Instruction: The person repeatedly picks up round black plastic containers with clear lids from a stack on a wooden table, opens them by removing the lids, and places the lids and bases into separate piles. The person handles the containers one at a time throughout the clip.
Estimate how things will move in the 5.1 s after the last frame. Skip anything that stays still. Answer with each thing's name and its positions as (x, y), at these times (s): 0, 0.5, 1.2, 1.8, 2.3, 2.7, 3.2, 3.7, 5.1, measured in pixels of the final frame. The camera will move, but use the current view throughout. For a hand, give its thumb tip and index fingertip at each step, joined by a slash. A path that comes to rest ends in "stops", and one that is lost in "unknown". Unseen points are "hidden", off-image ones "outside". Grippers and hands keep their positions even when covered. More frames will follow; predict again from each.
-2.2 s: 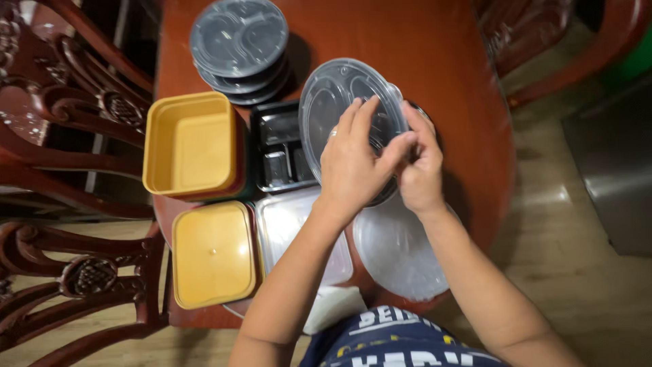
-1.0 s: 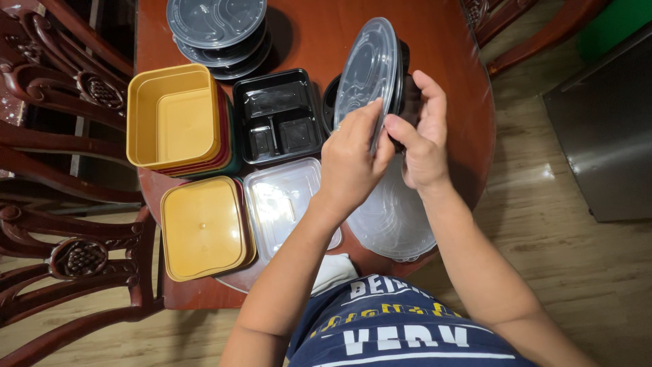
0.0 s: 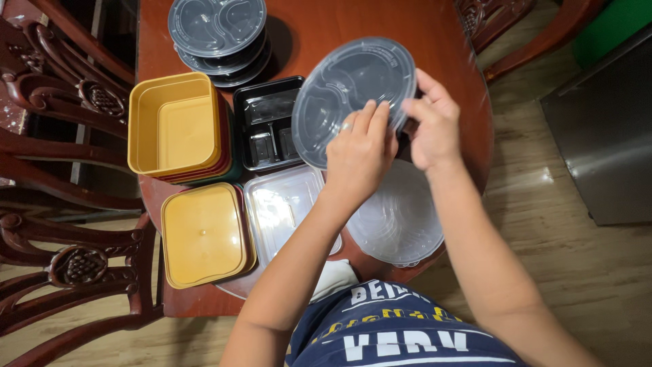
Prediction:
clear round plastic lid: (354, 104) (360, 112) (346, 114) (356, 110) (361, 97) (366, 92) (366, 81) (367, 84) (372, 72)
round black divided container base: (359, 110) (364, 117) (353, 119) (361, 115) (365, 104) (371, 100) (370, 89) (369, 91) (376, 78)
left hand: (389, 130)/(384, 102) (391, 137)/(395, 118) (390, 131)/(385, 105) (389, 139)/(396, 116) (390, 135)/(401, 101) (401, 141)/(398, 116) (385, 133)/(391, 123) (392, 136)/(392, 122) (392, 130)/(394, 118)
right hand: (409, 102)/(410, 71) (418, 94)/(416, 79) (398, 114)/(401, 95) (410, 105)/(412, 87) (419, 96)/(421, 76) (416, 98)/(427, 74) (427, 85)/(440, 59) (421, 86)/(437, 55) (440, 81)/(450, 41)

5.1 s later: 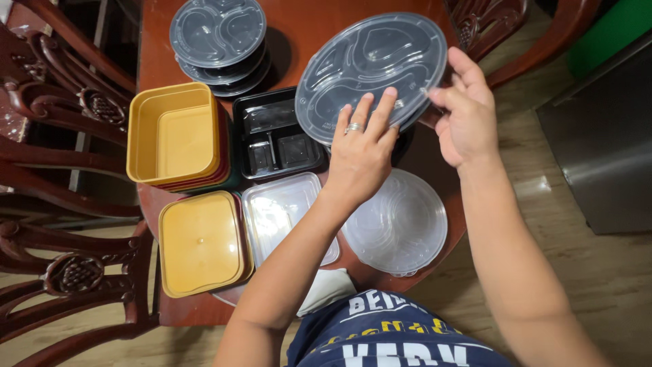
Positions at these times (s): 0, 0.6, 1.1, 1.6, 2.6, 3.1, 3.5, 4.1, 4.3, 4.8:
clear round plastic lid: (371, 81) (368, 92) (356, 94) (347, 102) (343, 75) (295, 85) (375, 202) (400, 224) stops
round black divided container base: (374, 87) (370, 98) (359, 101) (350, 110) (366, 137) (404, 118) (411, 93) (399, 105) (393, 115) (377, 86)
left hand: (390, 138)/(393, 126) (376, 152)/(377, 147) (396, 137)/(392, 124) (389, 149)/(380, 137) (344, 89)/(368, 77) (254, 108)/(240, 58) (328, 198)/(321, 169) (357, 206)/(346, 191) (327, 161)/(332, 154) (327, 122)/(305, 102)
right hand: (439, 90)/(448, 49) (434, 71)/(426, 56) (418, 101)/(420, 74) (412, 90)/(407, 73) (414, 127)/(411, 96) (469, 114)/(467, 86) (480, 107)/(478, 80) (462, 115)/(461, 93) (453, 119)/(453, 97) (431, 105)/(436, 86)

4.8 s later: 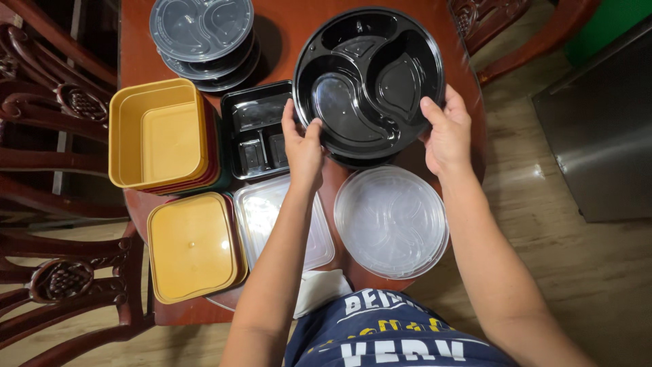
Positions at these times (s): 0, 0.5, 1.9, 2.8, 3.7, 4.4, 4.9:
round black divided container base: (369, 84) (372, 113) (364, 113) (344, 111) stops
clear round plastic lid: (202, 24) (202, 24) (202, 24) (202, 24) (200, 18) (268, 68) (342, 139)
round black divided container base: (204, 34) (204, 34) (204, 34) (204, 34) (204, 25) (270, 74) (343, 144)
left hand: (318, 121)/(294, 100) (337, 146)/(331, 144) (334, 152)/(315, 139) (267, 96)/(248, 86) (172, 52)/(152, 43) (219, 118)/(195, 95) (333, 190)/(310, 159)
right hand: (425, 102)/(430, 82) (417, 100)/(424, 85) (408, 100)/(413, 83) (339, 63)/(345, 49) (236, 29)/(238, 31) (310, 58)/(313, 35) (381, 150)/(394, 110)

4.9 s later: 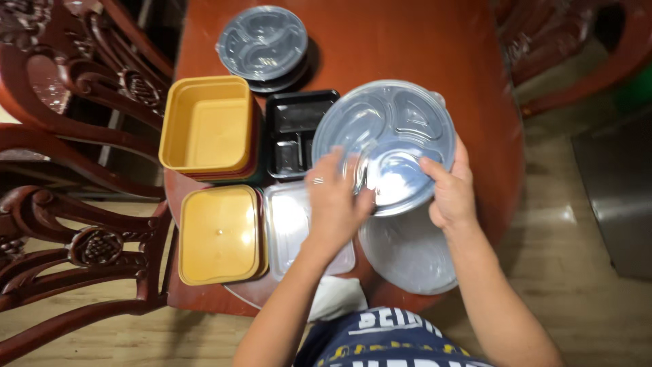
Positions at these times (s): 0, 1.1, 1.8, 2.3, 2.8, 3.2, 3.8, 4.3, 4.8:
clear round plastic lid: (384, 147) (393, 173) (401, 170) (406, 162) (396, 165) (395, 160) (391, 158) (392, 162) (379, 158)
round black divided container base: (384, 152) (399, 180) (410, 179) (423, 179) (409, 175) (398, 166) (394, 163) (394, 167) (383, 164)
left hand: (370, 193)/(355, 161) (426, 213)/(417, 183) (422, 211)/(415, 181) (401, 192)/(406, 176) (411, 204)/(410, 187) (417, 216)/(424, 191) (413, 213)/(430, 189) (405, 219)/(422, 198) (414, 205)/(432, 175)
right hand: (422, 162)/(439, 127) (464, 167)/(446, 137) (451, 189)/(457, 138) (427, 187)/(455, 141) (444, 178)/(447, 134) (454, 149)/(450, 128) (454, 150)/(442, 141) (451, 153)/(441, 138) (440, 166)/(439, 144)

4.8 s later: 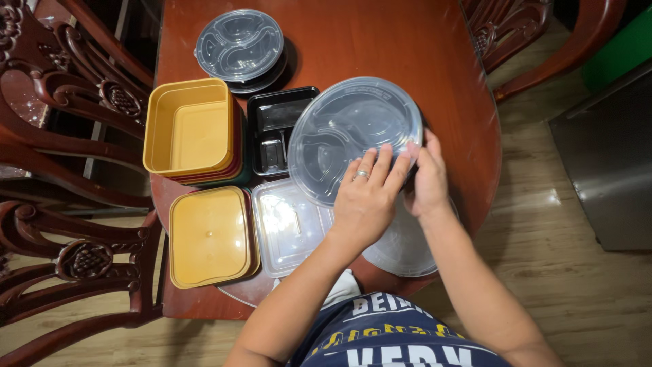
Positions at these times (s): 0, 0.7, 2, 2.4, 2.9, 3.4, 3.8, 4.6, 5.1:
clear round plastic lid: (356, 142) (362, 138) (395, 225) (405, 227) (403, 236) stops
round black divided container base: (360, 147) (364, 144) (418, 107) (416, 109) (398, 90) (385, 113) (388, 99) (379, 115) (378, 114)
left hand: (390, 182)/(404, 151) (385, 197)/(399, 178) (336, 210)/(326, 191) (369, 215)/(358, 202) (334, 121)/(333, 112) (338, 101)/(343, 89) (338, 107)/(323, 94) (337, 125)/(322, 107) (334, 120)/(326, 97)
right hand: (415, 145)/(412, 125) (426, 128)/(418, 113) (476, 118)/(474, 105) (472, 119)/(470, 106) (458, 93)/(450, 85) (425, 102)/(430, 77) (427, 116)/(436, 103) (410, 144)/(435, 116) (405, 146)/(433, 123)

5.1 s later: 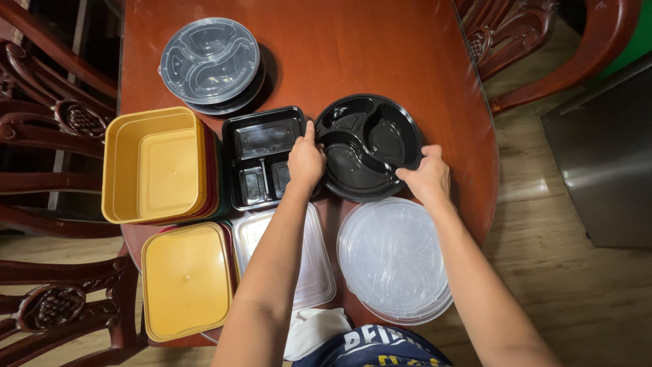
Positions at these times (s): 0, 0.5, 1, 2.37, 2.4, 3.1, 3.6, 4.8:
round black container with clear lid: (210, 61) (210, 61) (210, 61) (221, 61) (221, 60) (298, 82) (341, 181) (338, 169)
left hand: (319, 145)/(309, 121) (324, 150)/(310, 134) (328, 159)/(312, 143) (225, 92)/(206, 100) (224, 91)/(207, 98) (255, 136)/(244, 113) (271, 164)/(281, 141) (386, 193)/(350, 165)
right hand: (398, 173)/(427, 146) (405, 165)/(428, 135) (402, 168)/(423, 137) (253, 70)/(254, 70) (253, 70)/(255, 70) (343, 64)/(340, 47) (385, 159)/(370, 137) (392, 202)/(377, 150)

